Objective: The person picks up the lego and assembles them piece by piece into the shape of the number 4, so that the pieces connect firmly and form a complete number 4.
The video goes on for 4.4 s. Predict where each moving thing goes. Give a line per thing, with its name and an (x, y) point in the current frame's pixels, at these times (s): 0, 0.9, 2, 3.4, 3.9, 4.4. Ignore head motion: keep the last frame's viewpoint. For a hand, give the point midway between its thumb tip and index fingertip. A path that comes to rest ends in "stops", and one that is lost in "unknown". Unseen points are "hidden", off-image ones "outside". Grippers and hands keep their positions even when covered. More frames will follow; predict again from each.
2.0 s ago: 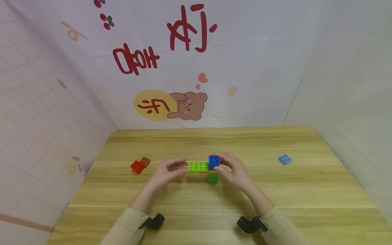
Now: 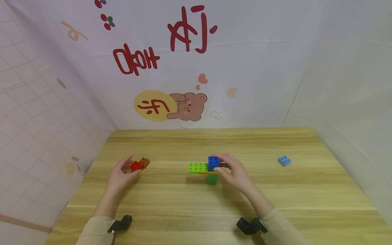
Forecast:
red lego brick: (136, 167) (137, 167) (172, 160) (193, 162) stops
left hand: (135, 163) (136, 165) (171, 159) (194, 161) stops

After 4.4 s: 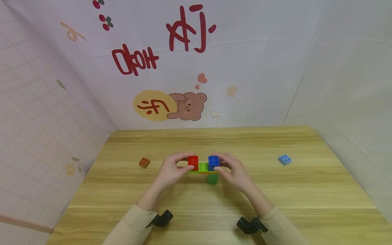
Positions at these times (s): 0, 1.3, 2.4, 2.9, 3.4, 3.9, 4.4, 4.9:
right hand: (214, 163) (214, 163) (214, 163) (217, 162) (252, 163) (278, 163) (291, 158) (290, 159)

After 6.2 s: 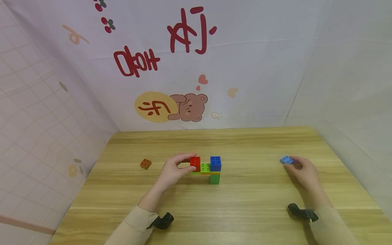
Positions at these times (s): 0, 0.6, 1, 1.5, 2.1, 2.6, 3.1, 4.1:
light blue lego brick: (286, 160) (274, 159) (254, 158) (237, 155) (220, 157) (217, 157) stops
right hand: (290, 161) (277, 160) (257, 160) (239, 157) (220, 158) (217, 159) stops

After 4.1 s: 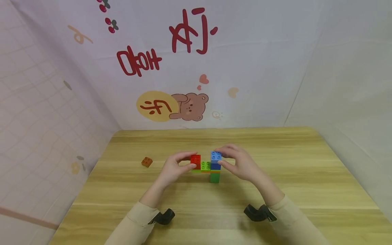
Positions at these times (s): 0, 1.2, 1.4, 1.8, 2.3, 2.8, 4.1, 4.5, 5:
brown lego brick: (147, 162) (147, 162) (147, 162) (147, 162) (147, 162) (147, 162) (151, 164) (163, 161) (178, 153)
left hand: (196, 159) (174, 159) (171, 160) (160, 156) (145, 155) (146, 159) (152, 164) (165, 161) (180, 153)

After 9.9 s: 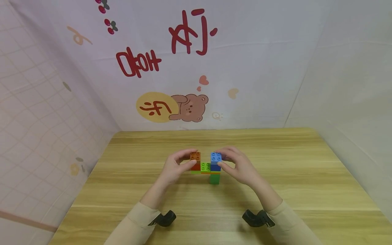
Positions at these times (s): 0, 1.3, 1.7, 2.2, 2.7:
green, orange and blue lego assembly: (211, 171) (212, 172) (214, 173) (216, 175) (221, 177)
red lego brick: (195, 167) (197, 164) (199, 165) (201, 165) (207, 166)
light blue lego brick: (216, 158) (217, 154) (218, 153) (221, 155) (225, 158)
brown lego brick: (195, 157) (196, 154) (198, 153) (200, 155) (207, 157)
left hand: (197, 157) (194, 154) (196, 155) (199, 157) (205, 161)
right hand: (217, 159) (221, 158) (222, 158) (224, 161) (229, 164)

